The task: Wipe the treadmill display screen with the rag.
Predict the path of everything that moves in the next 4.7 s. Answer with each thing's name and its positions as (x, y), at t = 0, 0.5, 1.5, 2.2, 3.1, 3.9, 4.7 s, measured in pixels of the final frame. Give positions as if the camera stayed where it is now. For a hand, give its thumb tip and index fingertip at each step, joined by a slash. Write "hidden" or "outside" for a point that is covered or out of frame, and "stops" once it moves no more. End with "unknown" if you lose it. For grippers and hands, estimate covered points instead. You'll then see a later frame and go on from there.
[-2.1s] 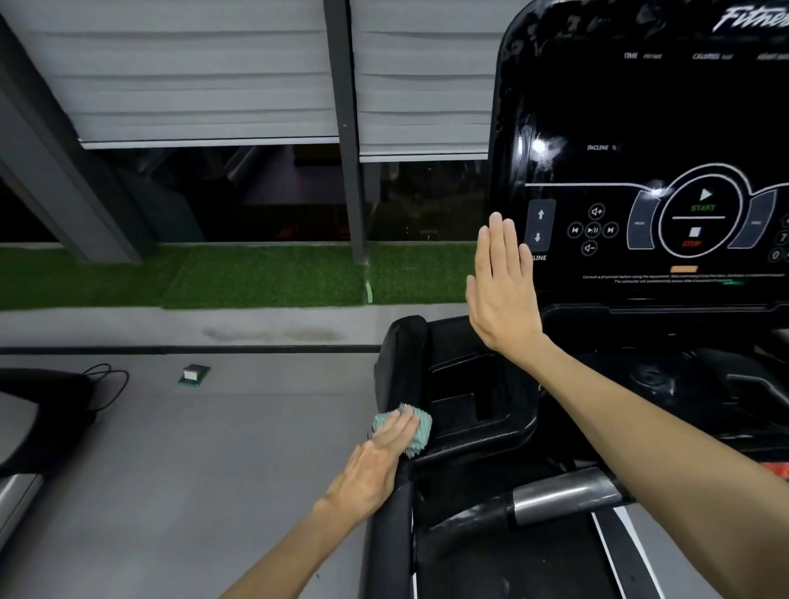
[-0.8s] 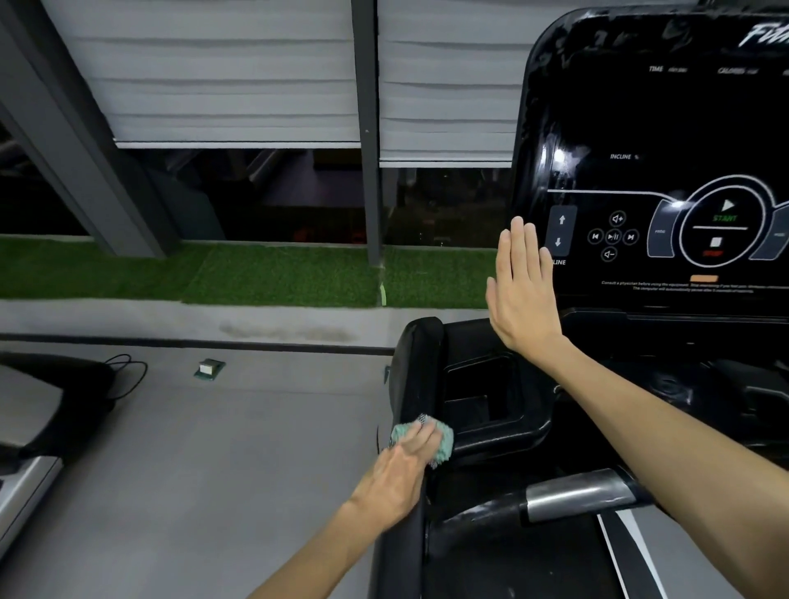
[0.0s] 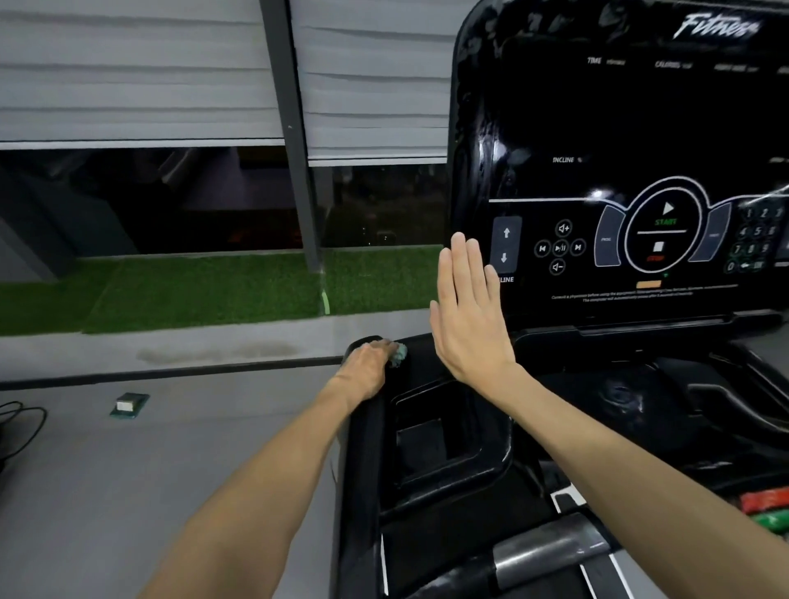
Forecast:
mint green rag with checkered trim: (393, 353) (386, 417) (403, 405) (500, 403) (381, 395) (382, 386) (382, 459)
left hand: (374, 358)/(394, 332) (368, 431)/(397, 393) (384, 410)/(404, 378) (498, 393)/(491, 375) (381, 385)/(375, 376) (374, 371)/(375, 365) (390, 453)/(386, 419)
right hand: (440, 297)/(452, 247) (439, 298)/(454, 246) (421, 343)/(403, 318) (512, 402)/(509, 387) (486, 364)/(470, 359) (462, 219)/(472, 163) (461, 219)/(475, 160)

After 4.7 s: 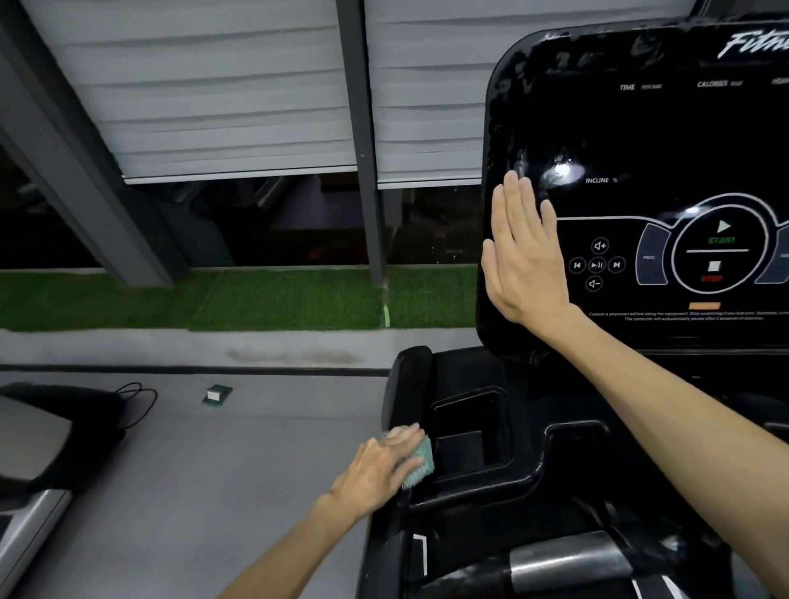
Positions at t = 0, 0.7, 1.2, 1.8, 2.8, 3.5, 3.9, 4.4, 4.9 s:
mint green rag with checkered trim: (415, 457) (421, 433) (411, 497) (503, 477) (502, 376) (479, 379) (455, 365) (467, 346) (474, 379)
left hand: (423, 452)/(423, 421) (427, 428)/(431, 406) (424, 519)/(421, 460) (508, 495)/(507, 443) (489, 372)/(498, 358) (464, 375)/(470, 346) (436, 364)/(456, 342) (452, 344)/(457, 342) (472, 374)/(474, 348)

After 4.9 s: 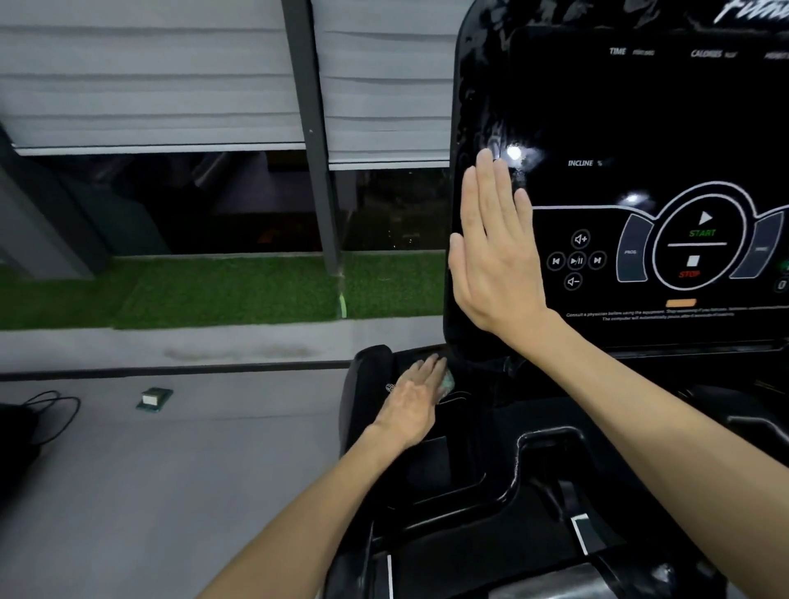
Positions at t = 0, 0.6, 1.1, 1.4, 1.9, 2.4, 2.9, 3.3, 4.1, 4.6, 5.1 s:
mint green rag with checkered trim: (440, 384) (458, 388) (449, 359) (427, 388) (382, 453) (396, 423) (448, 489) (421, 508) (435, 520) (523, 464) (522, 431)
left hand: (438, 379)/(439, 350) (448, 386)/(460, 361) (442, 362)/(450, 349) (399, 383)/(438, 355) (372, 458)/(393, 422) (388, 423)/(403, 394) (449, 480)/(448, 450) (422, 509)/(432, 467) (426, 544)/(444, 495) (527, 485)/(527, 442) (528, 443)/(532, 398)

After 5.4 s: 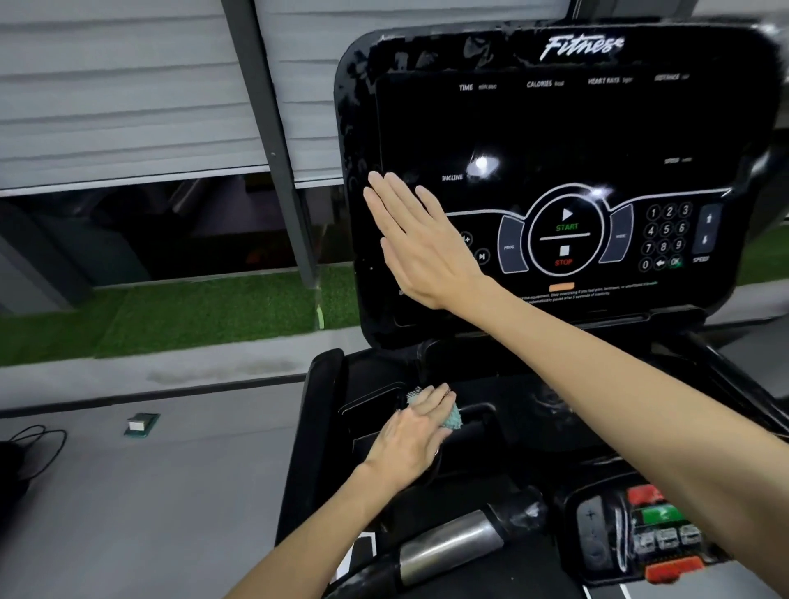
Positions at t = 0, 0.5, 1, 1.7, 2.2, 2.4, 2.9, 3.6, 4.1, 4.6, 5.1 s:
mint green rag with checkered trim: (443, 409) (495, 390) (595, 357) (450, 396) (413, 410) (452, 399) (415, 409) (421, 404) (462, 392) (430, 421) (495, 390)
left hand: (448, 423)/(452, 383) (502, 381)/(498, 357) (569, 333)/(559, 316) (442, 260)/(441, 218) stops
right hand: (391, 238)/(377, 189) (510, 328)/(499, 313) (591, 343)/(563, 336) (483, 415)/(454, 398) (425, 434)/(408, 423) (478, 413)/(454, 398) (427, 431)/(408, 417) (434, 423)/(415, 405) (480, 412)/(469, 399) (443, 433)/(438, 433) (511, 397)/(495, 393)

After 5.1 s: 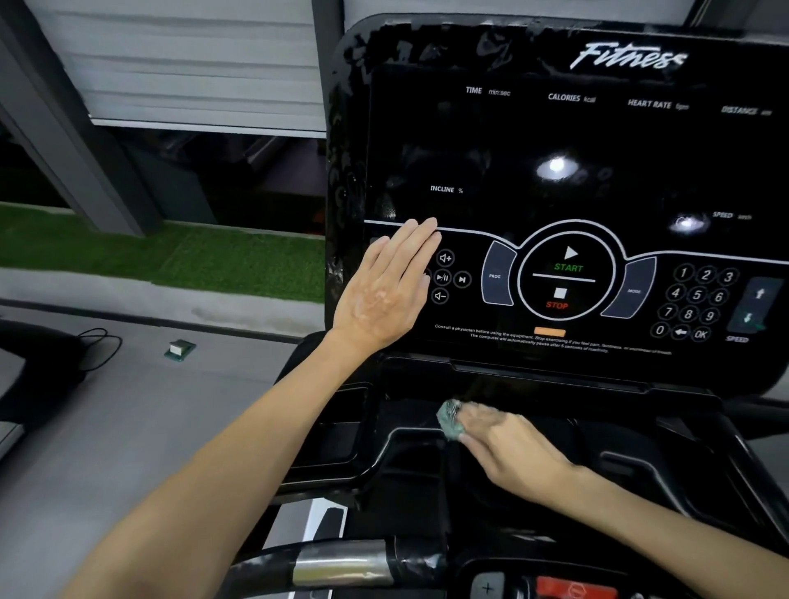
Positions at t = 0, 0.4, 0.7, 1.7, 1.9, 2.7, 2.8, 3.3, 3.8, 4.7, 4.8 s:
mint green rag with checkered trim: (451, 420) (432, 427) (415, 419) (364, 420) (358, 411) (448, 415) (459, 416) (478, 426) (480, 444) (486, 450) (488, 449)
left hand: (418, 271)/(427, 229) (418, 271)/(427, 229) (420, 271)/(427, 228) (419, 271)/(427, 228) (418, 270)/(427, 229) (419, 271)/(426, 230) (418, 271)/(426, 229) (445, 287)/(451, 240) stops
right hand: (462, 434)/(454, 422) (438, 432)/(425, 416) (417, 426)/(410, 407) (385, 422)/(355, 416) (386, 418)/(353, 394) (482, 421)/(442, 390) (489, 422)/(458, 389) (478, 441)/(466, 403) (486, 458)/(468, 444) (486, 442)/(463, 433) (485, 436)/(466, 428)

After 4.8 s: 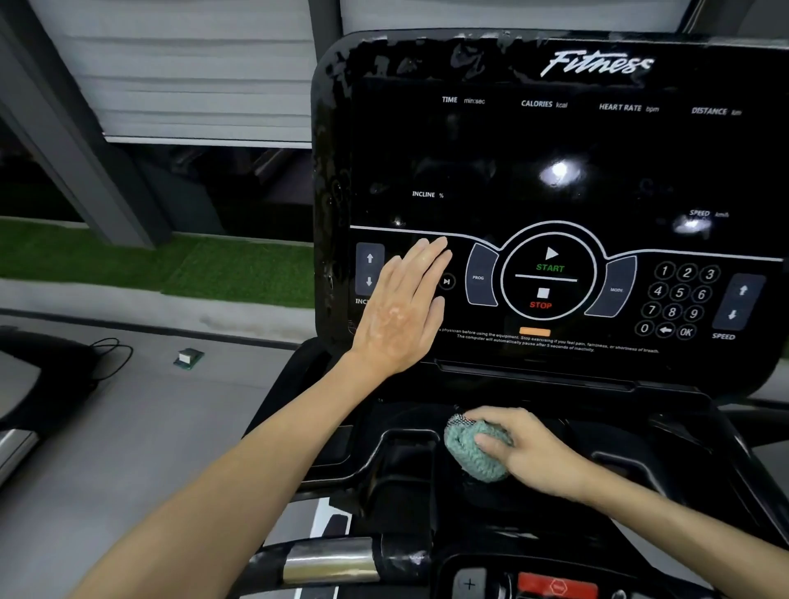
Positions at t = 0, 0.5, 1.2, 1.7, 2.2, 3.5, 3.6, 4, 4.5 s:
mint green rag with checkered trim: (476, 448) (493, 446) (508, 459) (467, 443) (491, 463) (440, 429) (437, 426) (370, 426) (395, 429)
right hand: (474, 436)/(454, 428) (495, 414)/(468, 413) (518, 431)/(515, 424) (495, 422)/(501, 432) (484, 434)/(499, 423) (457, 451)/(433, 415) (444, 456)/(425, 410) (375, 433)/(363, 411) (405, 432)/(379, 416)

